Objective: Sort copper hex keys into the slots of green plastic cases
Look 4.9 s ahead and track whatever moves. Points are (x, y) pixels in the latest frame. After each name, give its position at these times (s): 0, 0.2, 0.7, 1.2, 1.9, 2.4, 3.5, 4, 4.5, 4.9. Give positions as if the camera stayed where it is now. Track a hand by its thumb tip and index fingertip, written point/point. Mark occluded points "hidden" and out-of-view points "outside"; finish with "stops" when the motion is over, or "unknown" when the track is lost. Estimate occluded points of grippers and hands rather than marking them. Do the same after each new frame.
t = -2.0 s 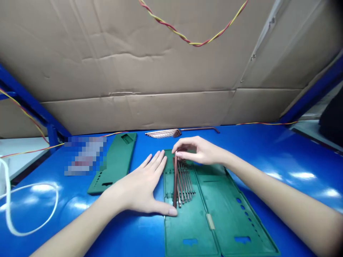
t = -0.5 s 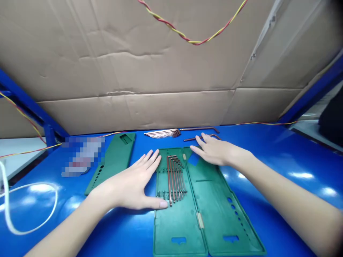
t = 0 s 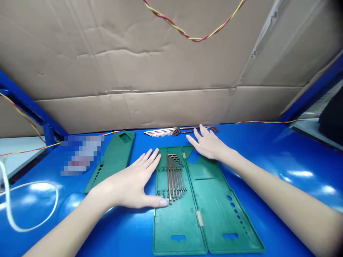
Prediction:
long copper hex key: (168, 178) (168, 178) (168, 178) (168, 178) (173, 175) (182, 142) (196, 135) (197, 130) stops
left hand: (166, 205)/(160, 156) (166, 206)/(160, 156) (167, 206)/(161, 156) (169, 207)/(161, 157) (172, 208)/(163, 156) unknown
right hand: (187, 137)/(194, 129) (188, 136)/(195, 128) (188, 134)/(195, 126) (169, 160)/(163, 156) (168, 149)/(171, 152) (192, 133)/(193, 136) (188, 146)/(194, 134) (188, 139)/(197, 130) (169, 163)/(165, 160) (168, 158)/(170, 159)

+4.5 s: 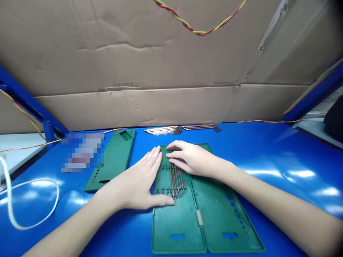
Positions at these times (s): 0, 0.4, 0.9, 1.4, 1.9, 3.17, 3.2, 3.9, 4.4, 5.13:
medium copper hex key: (172, 177) (174, 175) (174, 175) (183, 143) (198, 136) (200, 129) (200, 129) (200, 129) (200, 129) hidden
slim copper hex key: (175, 177) (175, 177) (175, 177) (175, 177) (175, 177) (175, 177) (175, 177) (175, 177) (179, 177) (198, 133)
right hand: (171, 161)/(166, 158) (169, 156)/(171, 157) (178, 158)/(177, 156) (194, 134)/(192, 133) (207, 131)/(205, 131) (176, 158)/(170, 154) (174, 160)/(169, 156) (169, 159)/(173, 159) (180, 160)/(182, 160) (207, 128)/(207, 129)

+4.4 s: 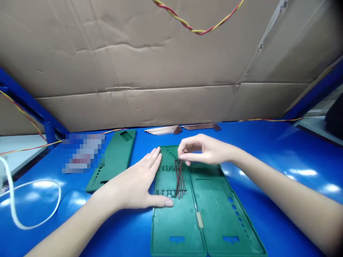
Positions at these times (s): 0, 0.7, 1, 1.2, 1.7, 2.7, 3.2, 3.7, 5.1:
slim copper hex key: (179, 176) (198, 132) (198, 133) (197, 131) (197, 131) (199, 129) hidden hidden hidden
thin copper hex key: (177, 179) (177, 179) (177, 179) (177, 179) (177, 179) (176, 177) (172, 173) (195, 136) (197, 135)
right hand: (180, 159)/(182, 159) (207, 127)/(207, 128) (200, 134)/(203, 135) (195, 138)/(196, 135) unknown

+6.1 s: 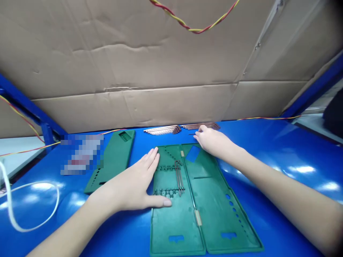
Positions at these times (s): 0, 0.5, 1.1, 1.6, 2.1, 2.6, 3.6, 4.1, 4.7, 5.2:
right hand: (197, 138)/(199, 139) (201, 133)/(200, 135) (203, 134)/(198, 135) (202, 133)/(195, 134) (193, 142)/(199, 139) (189, 142)/(198, 129) unknown

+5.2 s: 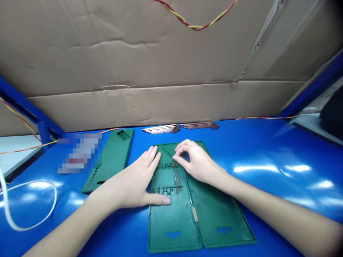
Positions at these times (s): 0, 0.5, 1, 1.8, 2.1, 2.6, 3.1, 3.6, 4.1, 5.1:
small copper hex key: (175, 176) (175, 176) (176, 174) (176, 151) (193, 138) (194, 133) (197, 134) stops
right hand: (175, 155)/(178, 158) (174, 159)/(176, 160) (175, 155)/(176, 156) (180, 140)/(186, 137) (193, 131)/(201, 130) (202, 130)/(202, 129) (210, 131)/(206, 134) (193, 139)/(195, 137) (194, 138)/(195, 137) (208, 132)/(204, 131)

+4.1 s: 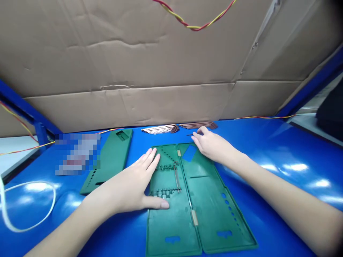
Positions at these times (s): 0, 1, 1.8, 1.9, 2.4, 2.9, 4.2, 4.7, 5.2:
right hand: (193, 139)/(194, 138) (207, 133)/(202, 132) (205, 133)/(208, 137) (205, 133)/(207, 136) (205, 132)/(201, 133) (205, 136)/(206, 138) (205, 143)/(201, 139) (202, 137)/(200, 133) (176, 167)/(170, 163)

